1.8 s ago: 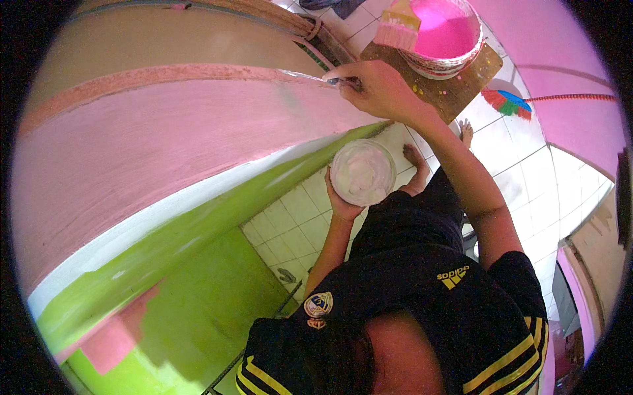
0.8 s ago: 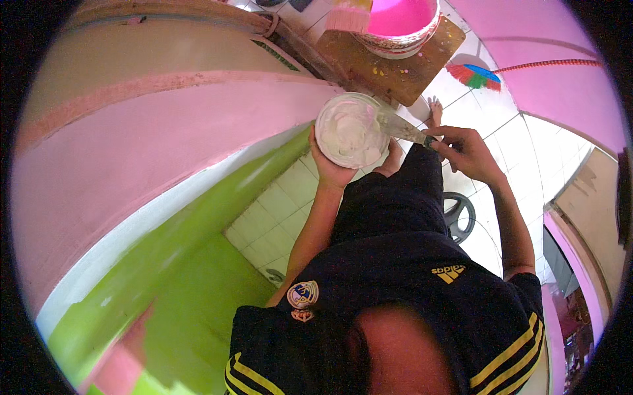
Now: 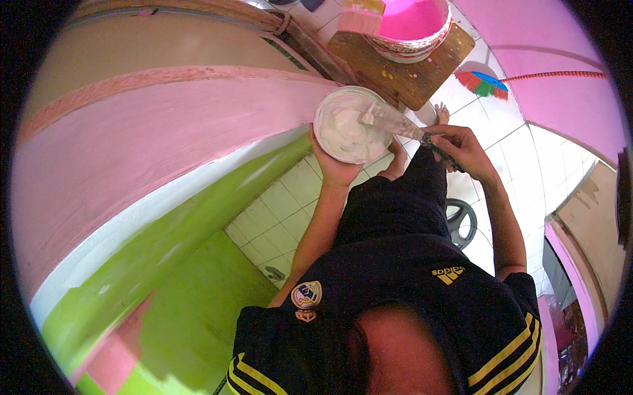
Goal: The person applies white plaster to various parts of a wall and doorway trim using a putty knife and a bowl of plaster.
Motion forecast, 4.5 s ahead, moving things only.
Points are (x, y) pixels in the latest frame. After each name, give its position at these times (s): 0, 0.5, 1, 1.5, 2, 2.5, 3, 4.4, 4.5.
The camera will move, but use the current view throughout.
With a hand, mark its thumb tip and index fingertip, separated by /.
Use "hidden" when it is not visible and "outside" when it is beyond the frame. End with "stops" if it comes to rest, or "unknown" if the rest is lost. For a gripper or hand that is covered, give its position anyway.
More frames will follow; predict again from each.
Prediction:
metal putty knife with dark handle: (405, 128) (379, 100) (291, 78) (282, 79) (271, 90) (286, 77) (274, 67) (277, 90) (277, 94)
round bowl of white plaster: (353, 125) (350, 132) (350, 156) (350, 153) (353, 161) (352, 153) (355, 151) stops
left hand: (310, 127)/(339, 107) (322, 138)/(334, 114) (315, 153)/(341, 139) (314, 151)/(339, 136) (320, 151)/(340, 138) (318, 150)/(342, 137) (332, 172)/(338, 136) unknown
right hand: (433, 139)/(425, 134) (411, 119)/(402, 109) (313, 91)/(306, 80) (308, 92)/(299, 80) (296, 109)/(284, 96) (306, 84)/(295, 75) (295, 68)/(284, 63) (300, 104)/(282, 95) (303, 108)/(285, 98)

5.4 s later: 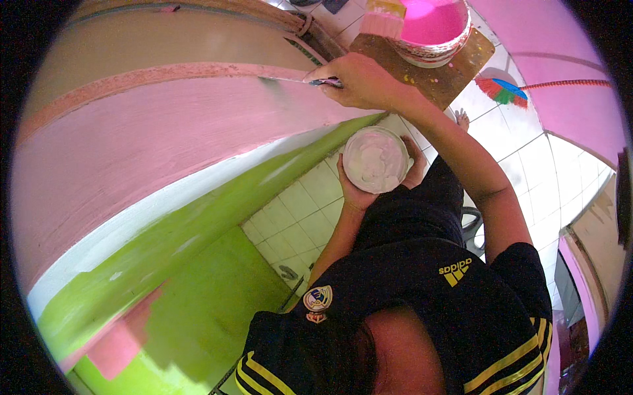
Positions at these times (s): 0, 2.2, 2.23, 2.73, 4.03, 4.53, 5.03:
metal putty knife with dark handle: (302, 81) (312, 70) (312, 70) (310, 84) (399, 167) (413, 174) (417, 151)
round bowl of white plaster: hidden (375, 158) (375, 158) (373, 158) (367, 163) (365, 185) (376, 176)
right hand: (328, 88)/(310, 79) (336, 76)/(323, 68) (334, 76)/(321, 68) (339, 89)/(325, 80) (428, 172)/(413, 167) (446, 174)/(431, 174) (459, 157)/(442, 146)

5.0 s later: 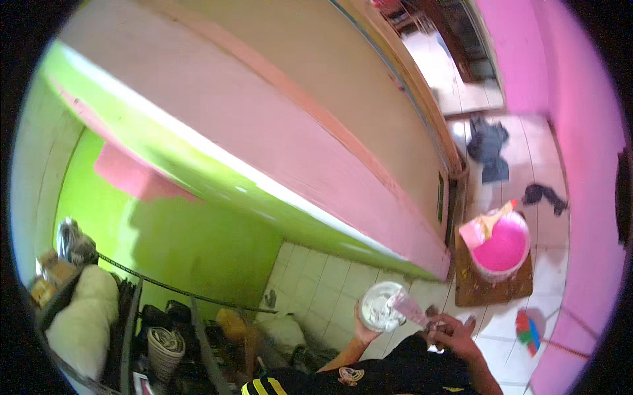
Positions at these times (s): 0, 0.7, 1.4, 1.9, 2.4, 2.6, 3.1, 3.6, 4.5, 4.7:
metal putty knife with dark handle: (415, 313) (418, 283) (210, 18) (196, 18) (189, 23) (182, 28) (183, 32) (184, 32) (179, 40) (186, 17)
round bowl of white plaster: (385, 306) (392, 308) (361, 311) hidden hidden hidden hidden hidden hidden hidden
left hand: (363, 314)/(375, 294) (360, 307)/(385, 295) (334, 313)/(354, 295) unknown
right hand: (432, 335)/(430, 323) (440, 312)/(434, 295) (237, 39)/(231, 24) (220, 38)/(215, 26) (214, 40)/(208, 28) (209, 42)/(199, 30) (209, 44)/(197, 32) (209, 45)/(198, 32) (205, 52)/(195, 41) (217, 15)/(205, 10)

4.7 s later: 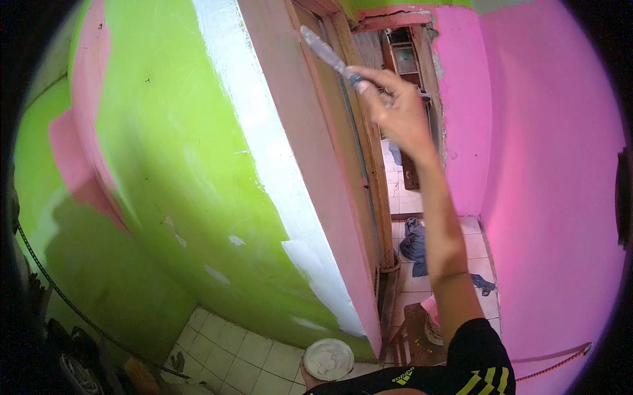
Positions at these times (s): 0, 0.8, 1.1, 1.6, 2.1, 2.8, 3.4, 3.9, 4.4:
metal putty knife with dark handle: (334, 60) (340, 57) (340, 40) (345, 39) (336, 42) (342, 36) (334, 21) (327, 34) hidden
right hand: (362, 84)/(353, 70) (371, 71)/(364, 58) (368, 53)/(363, 43) (373, 52)/(366, 41) (365, 54)/(357, 41) (365, 35)/(356, 28) (361, 16)/(354, 14) (363, 15)/(357, 11) unknown

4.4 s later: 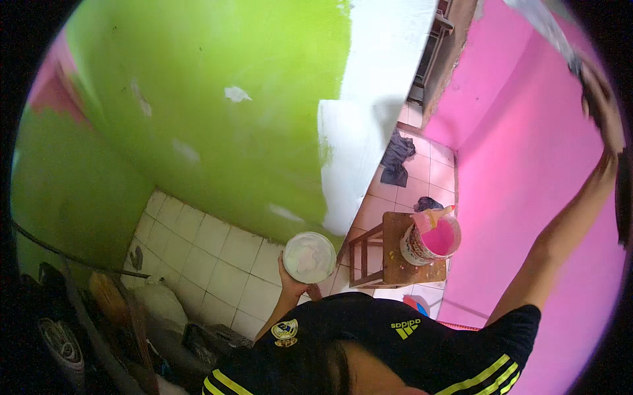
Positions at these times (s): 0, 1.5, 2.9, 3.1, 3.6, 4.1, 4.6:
metal putty knife with dark handle: hidden (414, 308) (399, 287) (403, 290) (411, 289) (420, 289) (417, 305)
round bowl of white plaster: (310, 258) (305, 243) (298, 260) (302, 266) (324, 263) (344, 270) (325, 289)
left hand: (279, 255)/(301, 244) (290, 239)/(312, 233) (290, 240)/(308, 250) (290, 245)/(308, 253) (308, 245)/(326, 249) (333, 267)/(343, 254) (302, 282)/(320, 276)

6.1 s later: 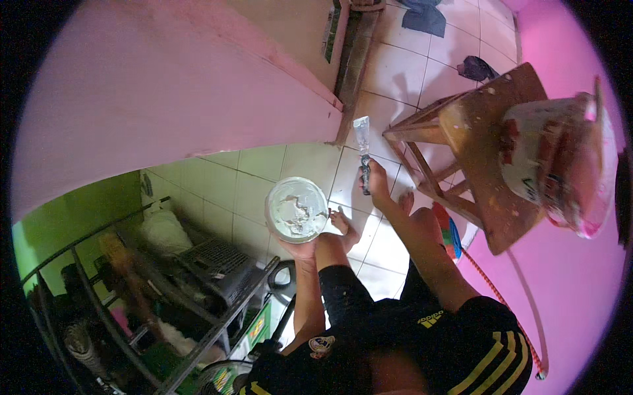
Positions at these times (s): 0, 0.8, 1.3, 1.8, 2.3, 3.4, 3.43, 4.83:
metal putty knife with dark handle: (363, 146) (350, 136) (344, 136) (343, 134) (341, 133) (346, 141) (352, 145) (334, 198)
right hand: (371, 158)/(360, 161) (346, 154)/(347, 144) (344, 151)/(346, 140) (344, 151)/(346, 139) (342, 151)/(345, 139) (354, 157)/(352, 146) (358, 156)/(357, 145) (350, 193)/(338, 188)

